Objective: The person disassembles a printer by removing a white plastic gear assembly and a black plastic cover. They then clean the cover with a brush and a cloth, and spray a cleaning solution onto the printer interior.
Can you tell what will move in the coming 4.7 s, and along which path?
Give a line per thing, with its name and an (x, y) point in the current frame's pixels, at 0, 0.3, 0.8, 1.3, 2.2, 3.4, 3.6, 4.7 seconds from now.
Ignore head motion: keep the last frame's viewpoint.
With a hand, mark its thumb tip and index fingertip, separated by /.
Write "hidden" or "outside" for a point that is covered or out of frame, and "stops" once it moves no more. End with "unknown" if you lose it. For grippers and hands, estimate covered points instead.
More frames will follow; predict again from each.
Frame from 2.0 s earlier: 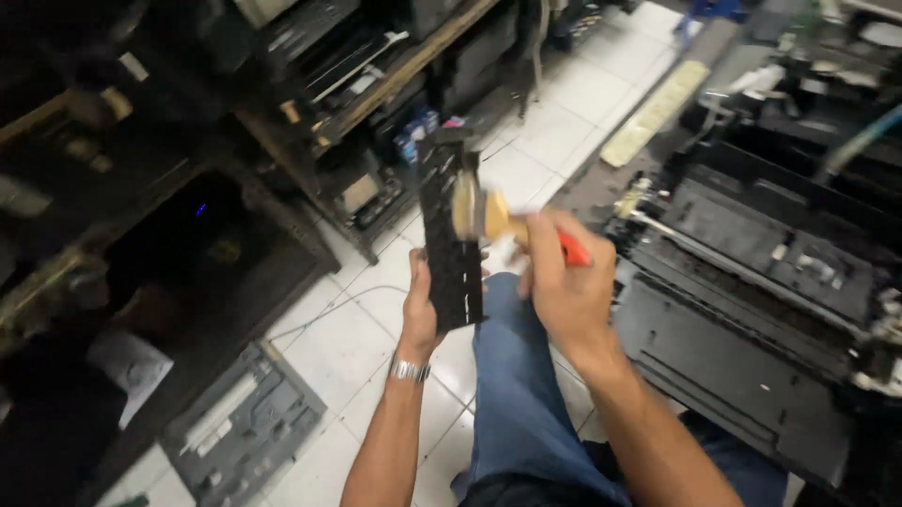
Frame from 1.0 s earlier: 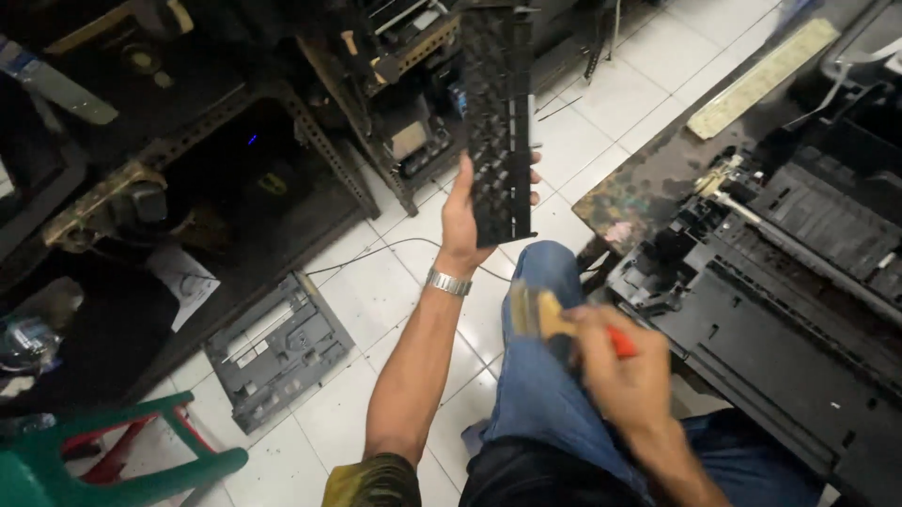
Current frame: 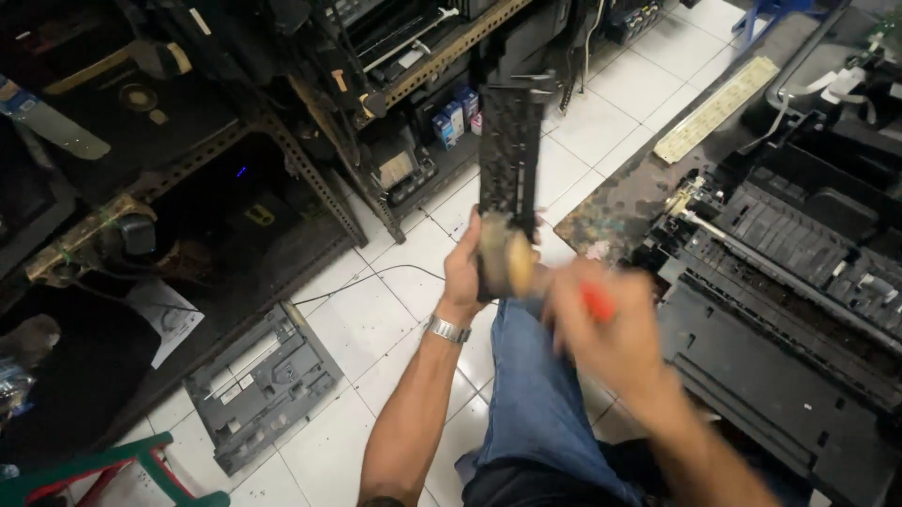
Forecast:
black plastic printer cover with gray slider: (510, 183) (506, 189) (534, 202) (529, 171) (566, 172) (600, 202) (583, 216) (550, 212)
wide paintbrush with red-tipped handle: (536, 275) (560, 316) (626, 189) (612, 261) (697, 243) (680, 320) (687, 340) (685, 423)
left hand: (480, 220)/(512, 201) (491, 224)/(485, 204) (527, 248)/(518, 193) (517, 219)/(508, 176) (551, 220)/(552, 177) (537, 218)/(570, 207) (543, 209)/(601, 169) (508, 109)/(593, 145)
right hand: (573, 273)/(553, 278) (571, 320)/(548, 328) (646, 209)/(637, 184) (616, 279)/(603, 259) (708, 287)/(685, 270) (592, 276)/(611, 238) (576, 286)/(581, 261) (571, 370)/(563, 331)

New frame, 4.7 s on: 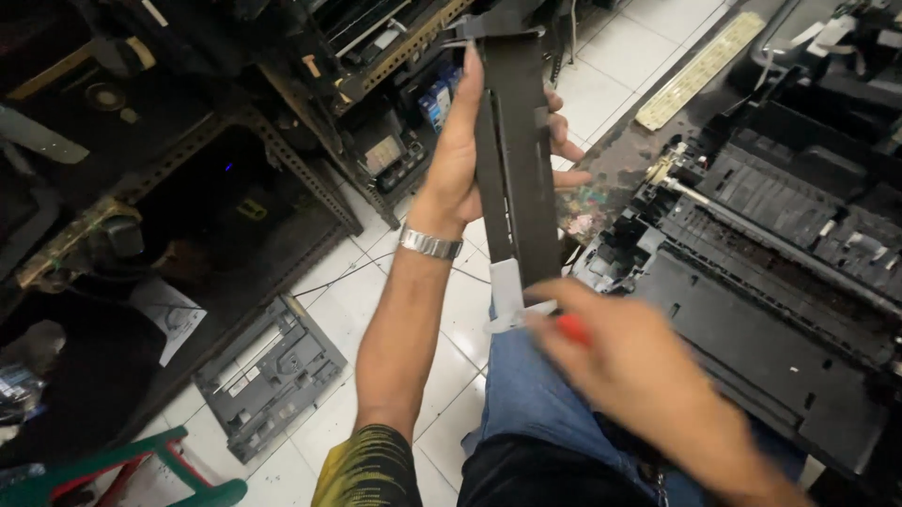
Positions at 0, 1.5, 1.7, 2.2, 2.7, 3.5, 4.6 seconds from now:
black plastic printer cover with gray slider: (516, 176) (519, 209) (528, 234) (533, 245) (527, 243) (527, 220) (476, 179)
wide paintbrush with red-tipped handle: (662, 380) (563, 246) (575, 180) (545, 187) (540, 197) (591, 178) (585, 186)
left hand: (461, 67)/(555, 100) (473, 118)/(550, 148) (467, 127)/(548, 141) (453, 132)/(533, 139) (446, 135)/(530, 153) (520, 166)/(504, 178) (509, 166)/(459, 163)
right hand: (549, 336)/(539, 298) (605, 237)/(599, 241) (575, 244)/(564, 229) (571, 227)/(561, 205) (571, 238)/(559, 212) (622, 255)/(625, 234) (620, 225)/(607, 195)

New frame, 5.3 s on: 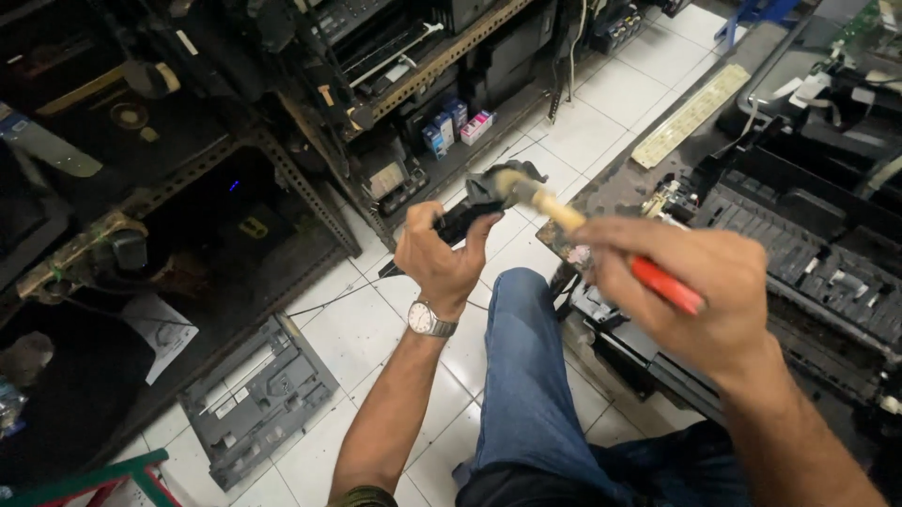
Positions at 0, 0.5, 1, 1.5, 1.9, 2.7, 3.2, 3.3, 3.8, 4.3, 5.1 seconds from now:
black plastic printer cover with gray slider: (459, 218) (465, 210) (467, 209) (468, 242) (522, 251) outside outside outside outside outside outside
wide paintbrush with red-tipped handle: (581, 228) (647, 202) (672, 186) (763, 198) outside outside outside stops
left hand: (501, 210)/(441, 201) (482, 196)/(437, 196) (475, 195)/(438, 194) (458, 206)/(446, 184) (490, 185)/(563, 162) outside outside outside outside outside outside
right hand: (600, 248)/(588, 229) (648, 245)/(641, 215) (684, 213)/(683, 185) (722, 240)/(717, 212) outside outside outside outside outside outside outside

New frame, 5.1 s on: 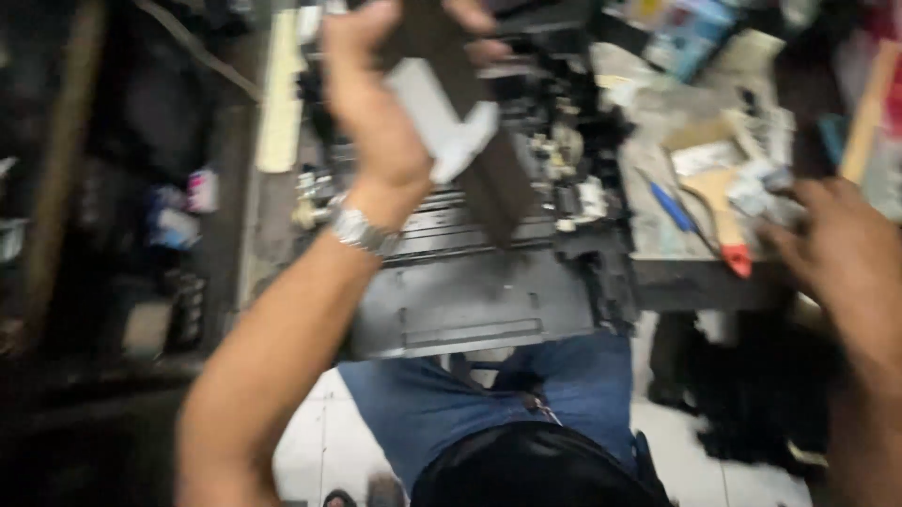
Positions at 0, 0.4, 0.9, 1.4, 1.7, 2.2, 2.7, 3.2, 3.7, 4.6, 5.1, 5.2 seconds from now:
black plastic printer cover with gray slider: (454, 106) (458, 96) (481, 94) (451, 82) (441, 91) (438, 84) (475, 86) (524, 141) (531, 162) (535, 176) (544, 188) (548, 186)
crumpled white tissue: (768, 197) (687, 217) (507, 260) (520, 261) (595, 210) (495, 223) (476, 234) (554, 102) (516, 108) (677, 26) (605, 133) (650, 73)
left hand: (376, 10)/outside (393, 10)/outside (433, 4)/outside (395, 6)/outside (371, 11)/outside (379, 8)/outside (428, 28)/outside (445, 14)/(566, 0) (480, 56)/(504, 27) (492, 33)/(609, 91) (514, 57)/(591, 87) (517, 50)/(615, 124)
right hand: (770, 236)/(778, 195) (777, 231)/(776, 202) (548, 286)/(507, 248) (538, 272)/(526, 250) (585, 243)/(574, 217) (512, 244)/(505, 223) (518, 238)/(500, 217) (569, 121)/(577, 96) (540, 130)/(526, 105) (673, 50)/(685, 22) (622, 147)/(616, 122) (637, 124)/(638, 102)

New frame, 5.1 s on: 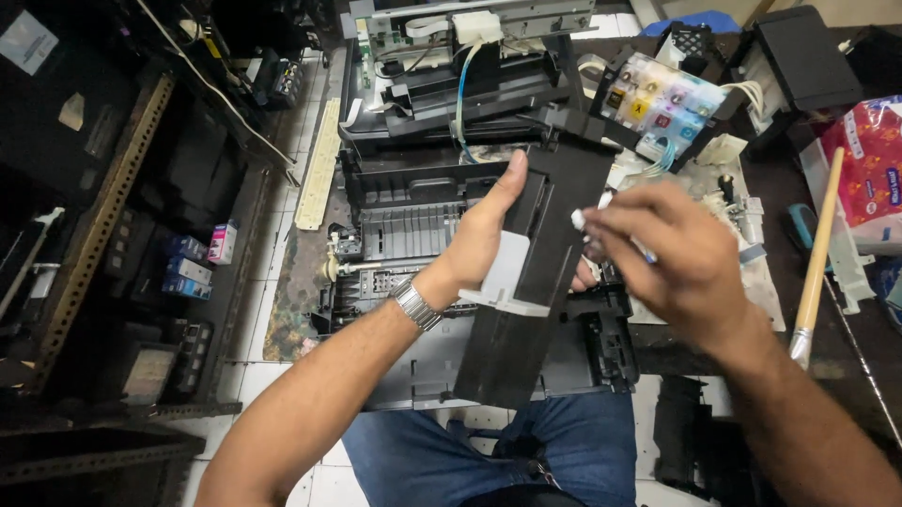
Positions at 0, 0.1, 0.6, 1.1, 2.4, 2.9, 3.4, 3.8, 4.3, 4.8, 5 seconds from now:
black plastic printer cover with gray slider: (537, 261) (540, 259) (542, 269) (547, 266) (551, 268) (551, 284) (560, 285) (585, 319) (664, 305) (674, 273) (659, 252)
crumpled white tissue: (584, 218) (613, 177) (582, 172) (608, 162) (607, 224) (733, 240) (727, 270) (738, 290) stops
left hand: (510, 159)/(572, 182) (513, 155)/(592, 211) (521, 160)/(599, 207) (522, 161)/(588, 210) (525, 178)/(594, 232) (526, 187)/(611, 245) (539, 190)/(618, 247) (611, 233)/(627, 291) (650, 275)/(610, 221) (673, 275)/(746, 229) (645, 278)/(720, 253)
right hand: (599, 229)/(592, 209) (610, 211)/(608, 195) (595, 182)/(600, 168) (600, 158)/(623, 161) (610, 236)/(619, 230) (741, 241)/(744, 229) (705, 282)/(715, 261) (635, 315)/(634, 308) (735, 305)/(723, 312) (758, 319)/(754, 321) outside

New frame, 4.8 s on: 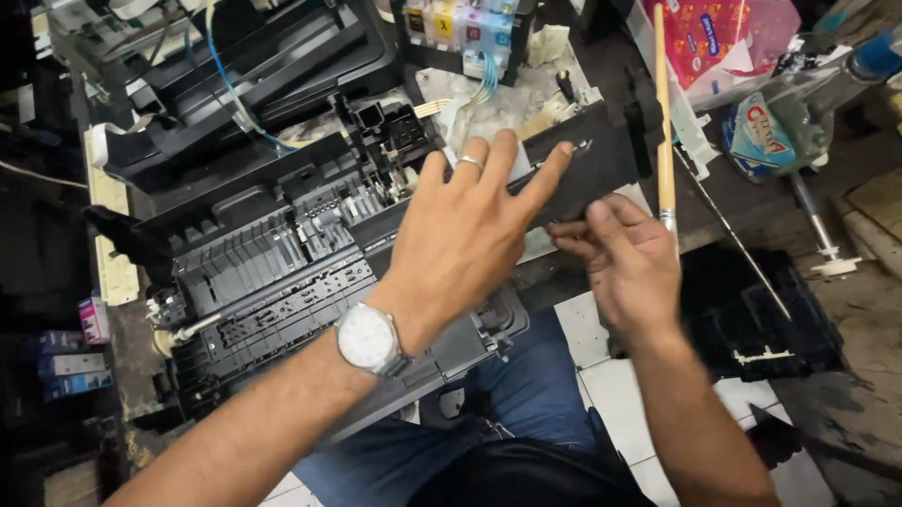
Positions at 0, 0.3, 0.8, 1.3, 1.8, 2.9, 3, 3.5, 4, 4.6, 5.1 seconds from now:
black plastic printer cover with gray slider: (507, 197) (489, 177) (493, 179) (511, 165) (536, 178) (522, 181) (521, 181) (527, 171) (524, 165) (519, 165) (516, 164)
spray bottle of cleaner: (789, 124) (789, 124) (780, 113) (863, 215) (717, 276) (693, 261) (695, 261) (793, 230) (866, 160) (790, 139) (790, 130)
left hand: (502, 205)/(548, 129) (489, 210)/(546, 157) (503, 205)/(555, 177) (517, 183)/(554, 116) (552, 206)/(557, 124) (540, 204)/(540, 131) (541, 205)/(539, 130) (543, 207)/(537, 133) (542, 202)/(537, 133) (533, 209)/(534, 130) (535, 207)/(532, 130)
right hand: (607, 210)/(606, 212) (835, 146)/(835, 161) (843, 57)/(856, 55) (850, 158)/(832, 177) (656, 223)/(664, 245) (626, 215)/(630, 228) (626, 214)/(627, 224) (766, 159)/(758, 128) (894, 119)/(899, 91) (883, 77)/(856, 69) (827, 130)/(869, 115)

